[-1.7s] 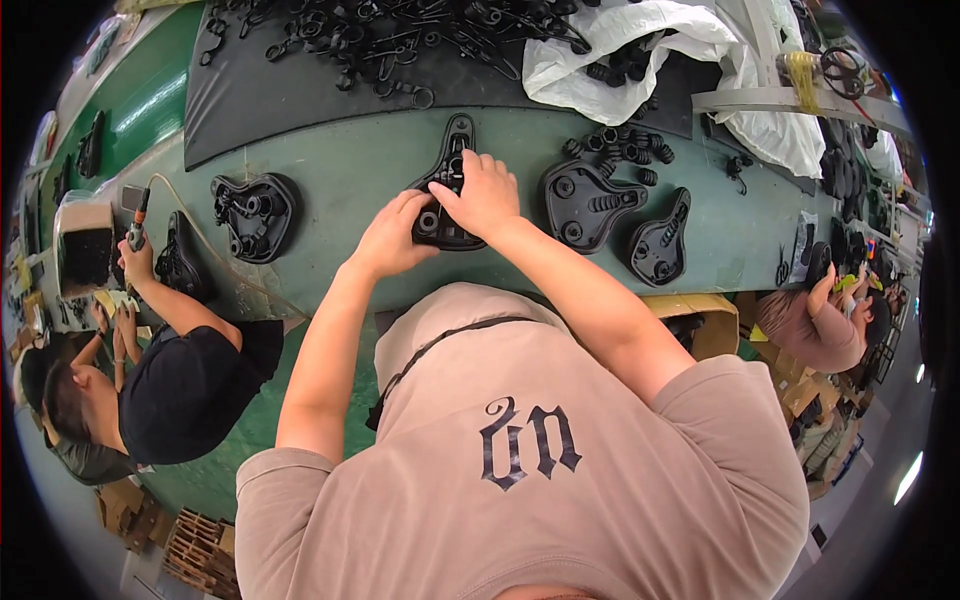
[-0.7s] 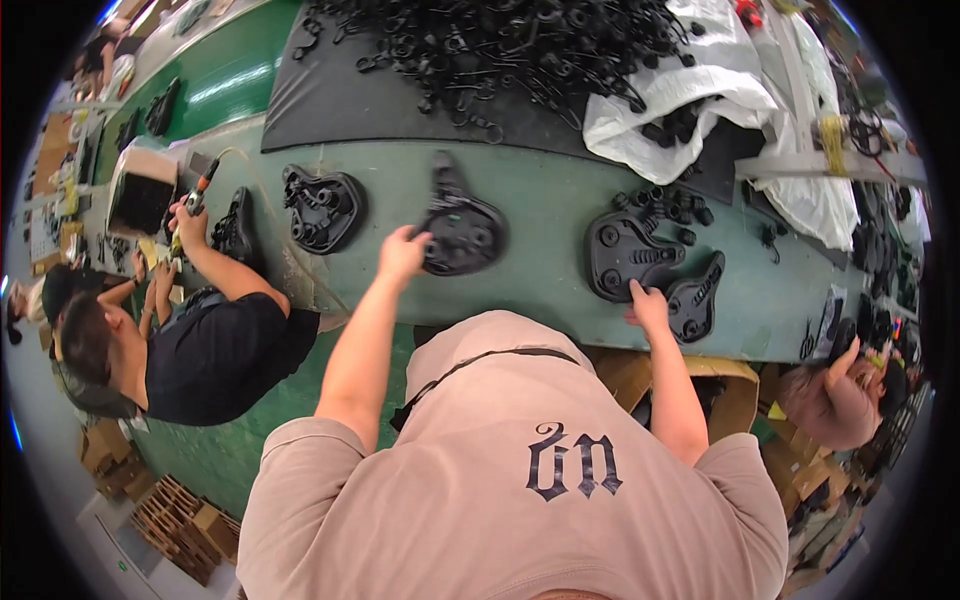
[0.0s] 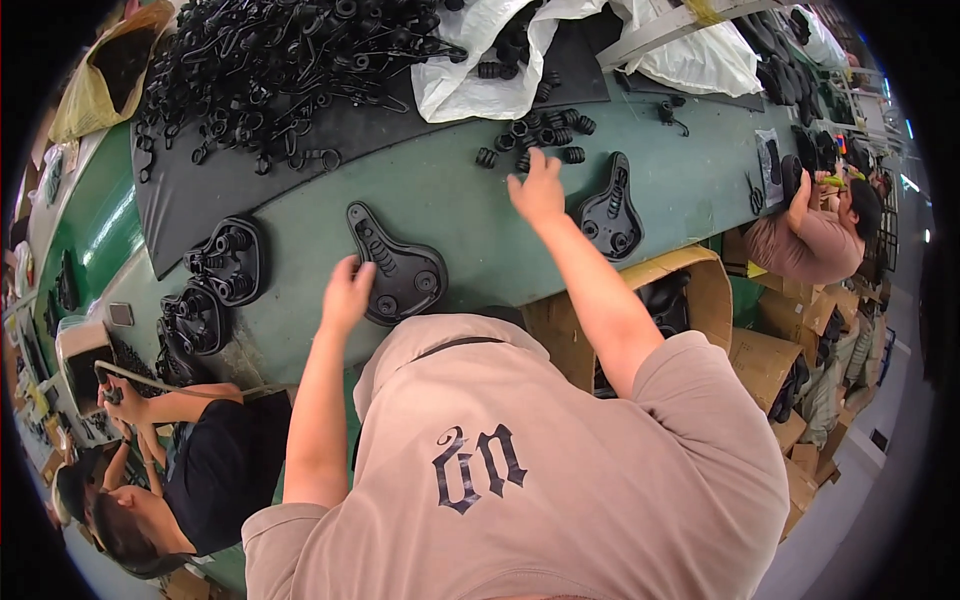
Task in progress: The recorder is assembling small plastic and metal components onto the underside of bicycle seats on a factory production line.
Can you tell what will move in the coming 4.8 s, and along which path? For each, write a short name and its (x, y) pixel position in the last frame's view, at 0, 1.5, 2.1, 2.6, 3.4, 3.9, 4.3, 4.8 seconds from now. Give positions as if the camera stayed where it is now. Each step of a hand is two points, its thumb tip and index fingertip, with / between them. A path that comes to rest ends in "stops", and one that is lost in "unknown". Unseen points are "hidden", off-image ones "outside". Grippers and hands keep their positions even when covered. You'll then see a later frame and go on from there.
black bicycle seat: (398, 271) (381, 255) (376, 251) (376, 251) (391, 261) stops
black metal seat rail: hidden hidden (316, 115) (350, 148) (467, 211) (471, 197) (459, 211) (377, 217)
left hand: (356, 266)/(344, 259) (400, 289)/(385, 282) (368, 221)/(351, 215) (336, 215)/(324, 208) (384, 303)/(375, 276) stops
right hand: (507, 181)/(526, 153) (427, 284)/(411, 275) (314, 152)/(296, 133) (369, 148)/(375, 153) (504, 256)/(501, 246) (468, 257)/(470, 244) (462, 238)/(472, 201) (370, 235)/(390, 217)

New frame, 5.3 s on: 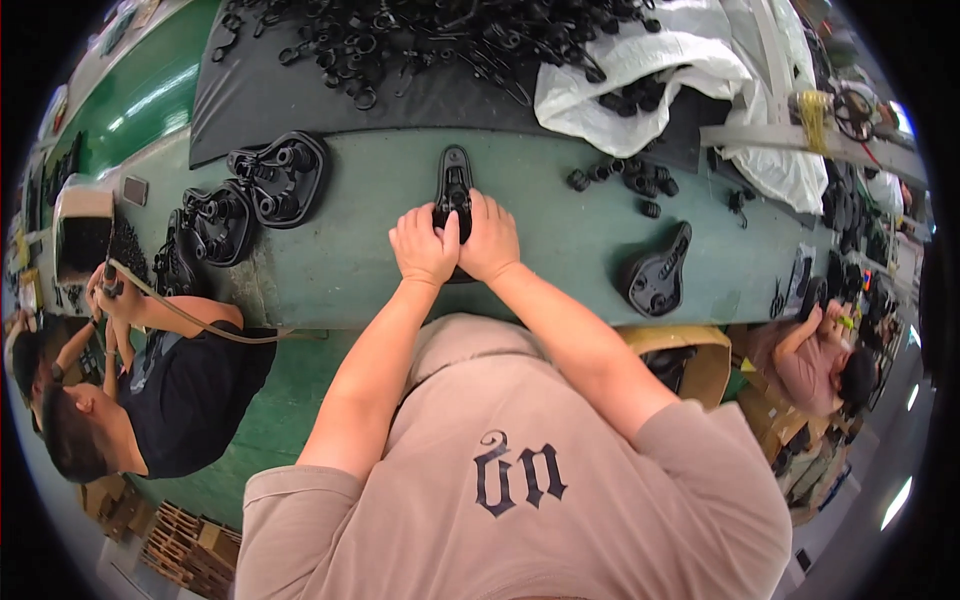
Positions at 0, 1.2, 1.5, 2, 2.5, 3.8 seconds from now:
black bicycle seat: (454, 222) (302, 253) stops
black bicycle seat: (657, 276) (493, 248) (475, 235) (490, 224) (465, 205) (446, 215)
black metal seat rail: (454, 207) (302, 245) stops
black coil spring: hidden (578, 174) (581, 179) (456, 219) (442, 242) (455, 249)
black coil spring: hidden (600, 168) (606, 169) (522, 207) (494, 233) (495, 233)
left hand: (455, 217)/(432, 204) (437, 220)/(423, 198) (442, 219)/(431, 195) (465, 232)/(464, 203) (449, 254)/(450, 230) (414, 229)/(388, 214)
right hand: (444, 228)/(473, 192) (543, 240)/(556, 223) (570, 194)/(580, 167) (507, 227)/(512, 195) (495, 248)/(493, 236) (407, 136)/(406, 136)

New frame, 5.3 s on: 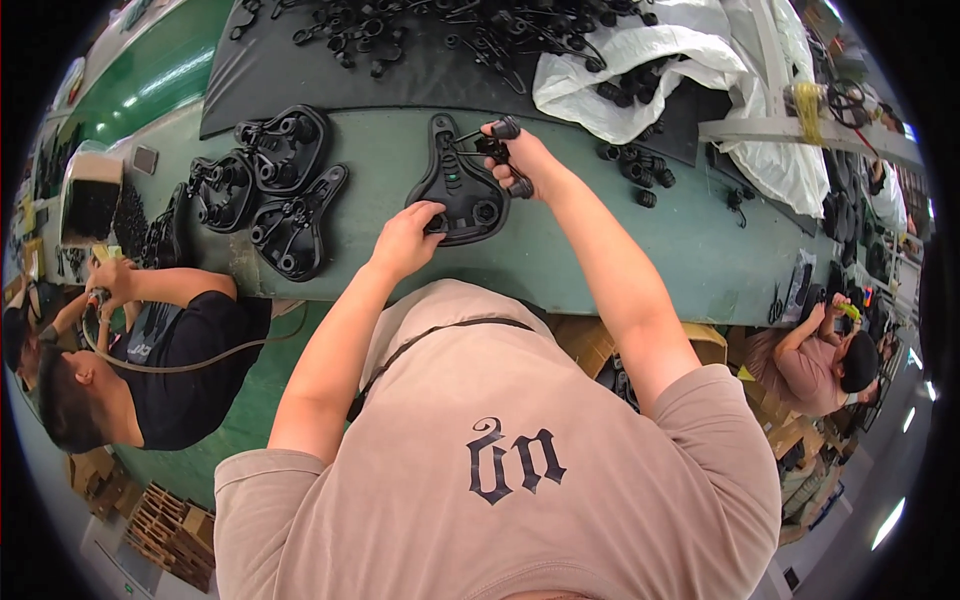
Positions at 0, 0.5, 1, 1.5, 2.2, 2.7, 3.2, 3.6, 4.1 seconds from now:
black bicycle seat: (456, 192) (441, 186) (456, 169) (460, 183) (210, 117) (230, 94) stops
black metal seat rail: (492, 150) (432, 159) (439, 151) (442, 177) (189, 125) (185, 108) hidden hidden hidden
left hand: (438, 237)/(441, 209) (442, 234)/(438, 204) (456, 174)/(435, 166) (440, 183)/(429, 184) (236, 116)/(238, 126) (303, 89)/(292, 83) unknown
right hand: (487, 127)/(485, 147) (438, 179)/(457, 152) (448, 182)/(470, 144) (547, 189)/(547, 194) (536, 256)/(539, 254) (553, 289)/(556, 289) (559, 312)/(561, 306) (573, 379)/(575, 373) (571, 430)/(583, 428)

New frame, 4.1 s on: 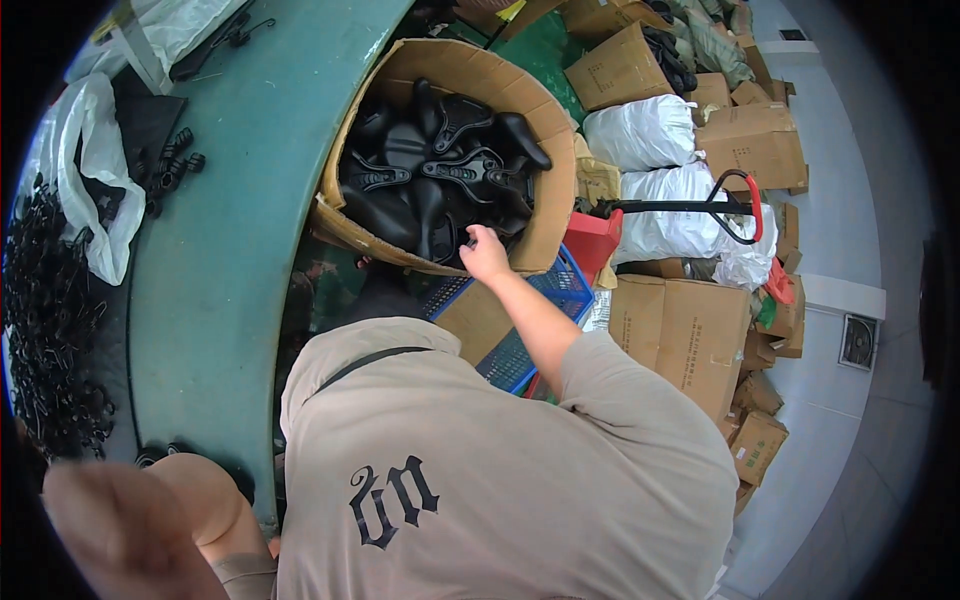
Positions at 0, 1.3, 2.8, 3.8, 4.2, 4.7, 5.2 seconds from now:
black bicycle seat: hidden hidden (421, 200) (459, 218) (406, 221) (237, 321) (205, 390)
black bicycle seat: hidden hidden (447, 208) (485, 233) (452, 250) (296, 328) (154, 322)
black bicycle seat: hidden hidden (507, 203) (488, 193) (478, 188) (233, 275) (156, 264)
black bicycle seat: hidden hidden (480, 199) (524, 185) (498, 151) (268, 192) (241, 176)
right hand: (461, 247)/(466, 230) (502, 217)/(483, 210) (457, 177)/(455, 188) (505, 158)/(486, 175) (458, 114)/(440, 138) (211, 180)/(221, 205) (221, 162)/(211, 172)

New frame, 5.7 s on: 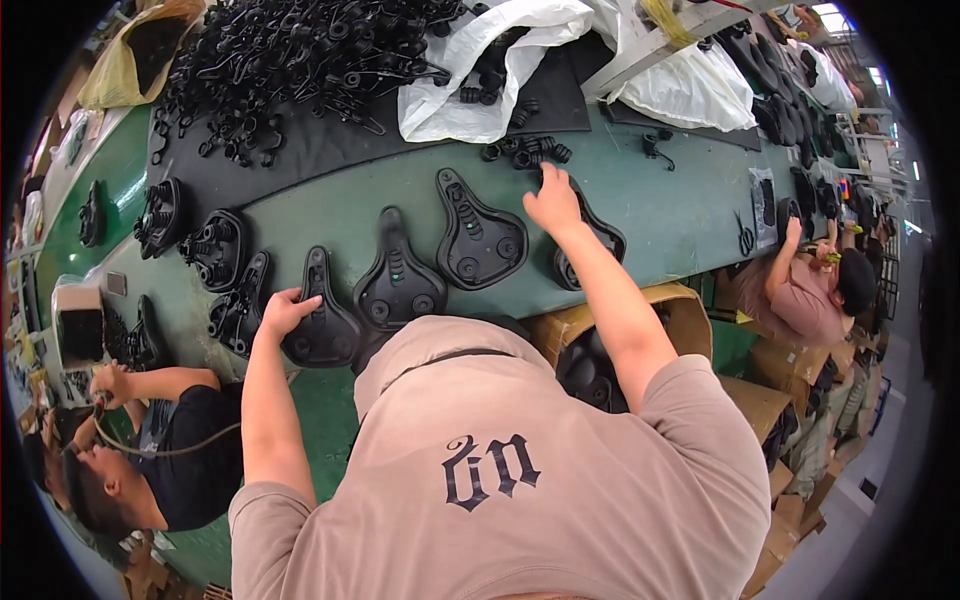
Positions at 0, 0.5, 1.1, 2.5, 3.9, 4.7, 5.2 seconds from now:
black bicycle seat: (321, 319) (354, 279) (343, 272) (345, 279) (338, 279) (332, 284) (328, 285)
black metal seat rail: hidden hidden hidden hidden (403, 245) (357, 253) (308, 250)
black coil spring: hidden (530, 165) (338, 274) (330, 317) (327, 309) (335, 316) (339, 314)
black coil spring: hidden (545, 166) (374, 248) (362, 299) stops
left hand: (319, 300)/(313, 305) (337, 255)/(319, 252) (348, 288)/(344, 263) (301, 208)/(291, 208) (328, 323)/(320, 298) (340, 328)/(333, 305) (344, 331)/(338, 304)
right hand: (530, 195)/(544, 169) (538, 174)/(557, 159) (384, 265)/(366, 238) (374, 156)/(389, 125) (444, 212)/(468, 216) (375, 251)/(389, 221) (322, 262)/(348, 248)

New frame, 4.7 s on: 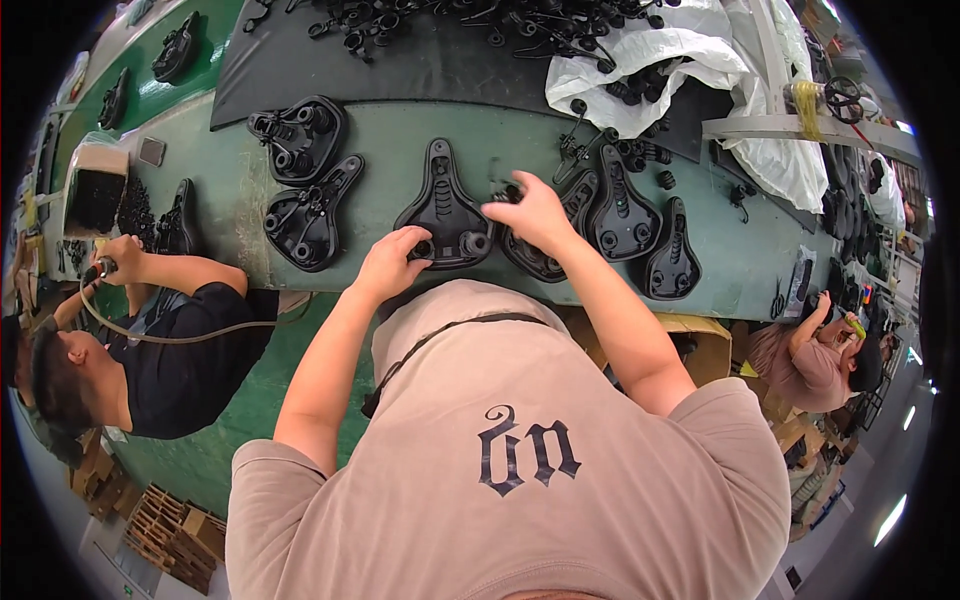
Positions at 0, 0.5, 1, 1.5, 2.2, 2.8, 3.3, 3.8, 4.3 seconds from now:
black bicycle seat: (444, 216) (445, 216) (438, 199) (441, 211) (326, 160) (345, 147) stops
black bicycle seat: (547, 240) (547, 240) (547, 240) (533, 238) (493, 221) (471, 209) (465, 188) (461, 194) (458, 203)
black metal seat rail: (507, 195) (443, 172) (432, 187) (438, 197) (319, 151) (327, 143) stops
black coil spring: hidden hidden hidden hidden hidden hidden (472, 202) (433, 229) (435, 235)
black coil spring: hidden hidden hidden hidden hidden (627, 152) (496, 202) (485, 224) (488, 225)
left hand: (424, 264)/(426, 237) (426, 267)/(428, 238) (440, 202)/(420, 200) (416, 215)/(407, 221) (285, 192)/(298, 197) (436, 209)/(430, 195) (480, 219)/(484, 188) (434, 238)/(443, 218) (366, 64)/(345, 75)
right hand: (499, 199)/(520, 174) (435, 189)/(461, 185) (433, 213)/(455, 174) (534, 206)/(552, 178) (528, 234)/(534, 221) (599, 168)/(614, 152) (493, 216)/(501, 190) (484, 235)/(484, 217) (588, 216)/(590, 185)

